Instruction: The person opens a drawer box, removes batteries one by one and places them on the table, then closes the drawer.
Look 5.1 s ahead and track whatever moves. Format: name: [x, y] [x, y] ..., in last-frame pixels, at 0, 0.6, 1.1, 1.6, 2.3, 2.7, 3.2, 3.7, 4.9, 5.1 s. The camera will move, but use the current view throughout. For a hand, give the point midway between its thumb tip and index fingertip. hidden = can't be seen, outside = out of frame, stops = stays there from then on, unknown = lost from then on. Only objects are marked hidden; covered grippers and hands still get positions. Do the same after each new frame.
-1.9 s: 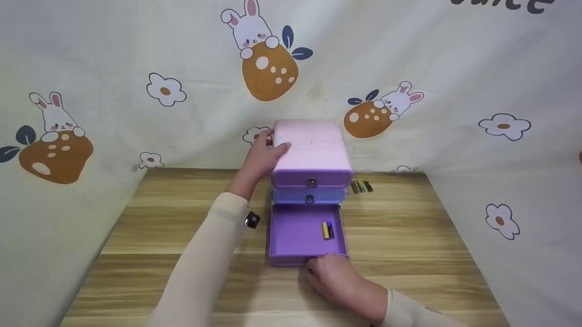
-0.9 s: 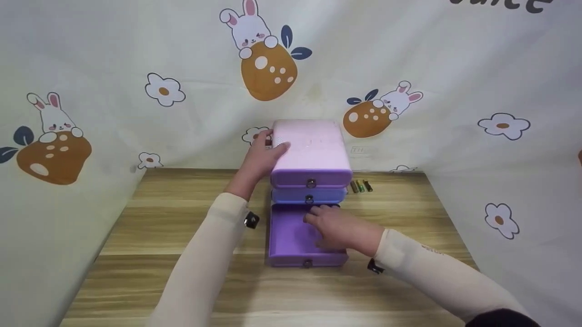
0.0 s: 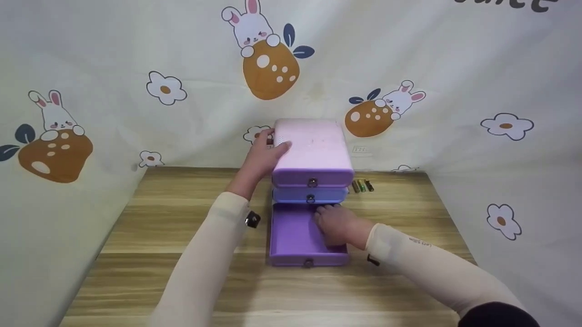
yellow battery: hidden hidden [322, 229] [339, 223] [364, 196] [375, 184] [381, 179] [382, 176] [375, 182] [375, 182]
right hand: [320, 230] [315, 228] [318, 235] [334, 228] [357, 202] [368, 190] [371, 183] [374, 180] [372, 186] [371, 186]

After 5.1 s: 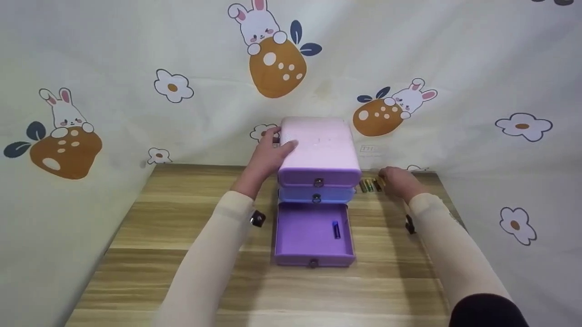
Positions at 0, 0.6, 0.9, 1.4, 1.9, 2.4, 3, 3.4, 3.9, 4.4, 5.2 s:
right hand: [379, 186] [379, 187] [379, 187] [378, 184] [359, 199] [328, 227] [327, 230] [326, 231] [326, 231] [325, 230] [326, 235]

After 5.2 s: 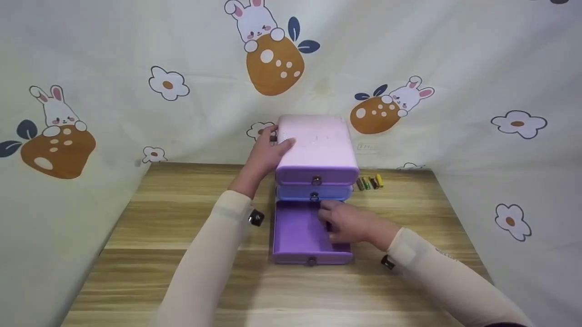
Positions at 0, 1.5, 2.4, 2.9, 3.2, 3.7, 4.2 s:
black and blue battery: [328, 225] [367, 202] [384, 184] [388, 179] [391, 177] stops
right hand: [323, 233] [362, 210] [378, 191] [382, 187] [384, 183] [386, 180] [383, 178]

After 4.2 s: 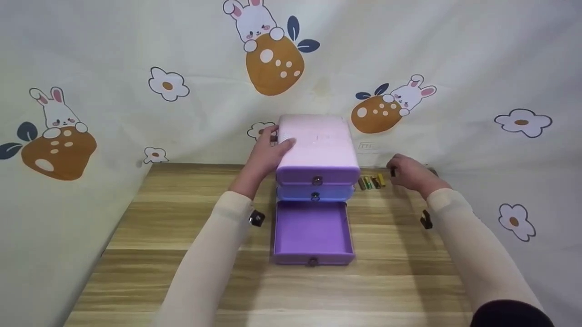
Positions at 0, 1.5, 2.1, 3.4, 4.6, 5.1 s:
right hand: [385, 178] [383, 183] [382, 184] [322, 271] [316, 274] [316, 274]

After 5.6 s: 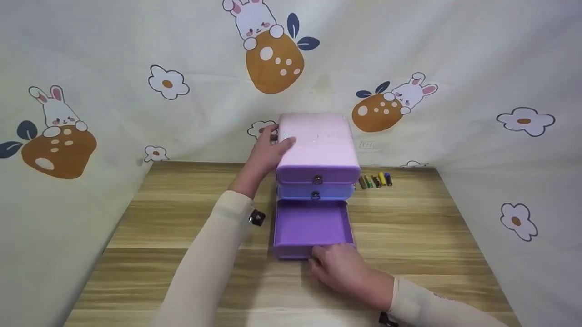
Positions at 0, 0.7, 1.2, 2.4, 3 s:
purple plastic drawer: [313, 228] [313, 216] [312, 209] [312, 204] [311, 202]
right hand: [313, 266] [311, 250] [310, 237] [307, 222] [306, 218]

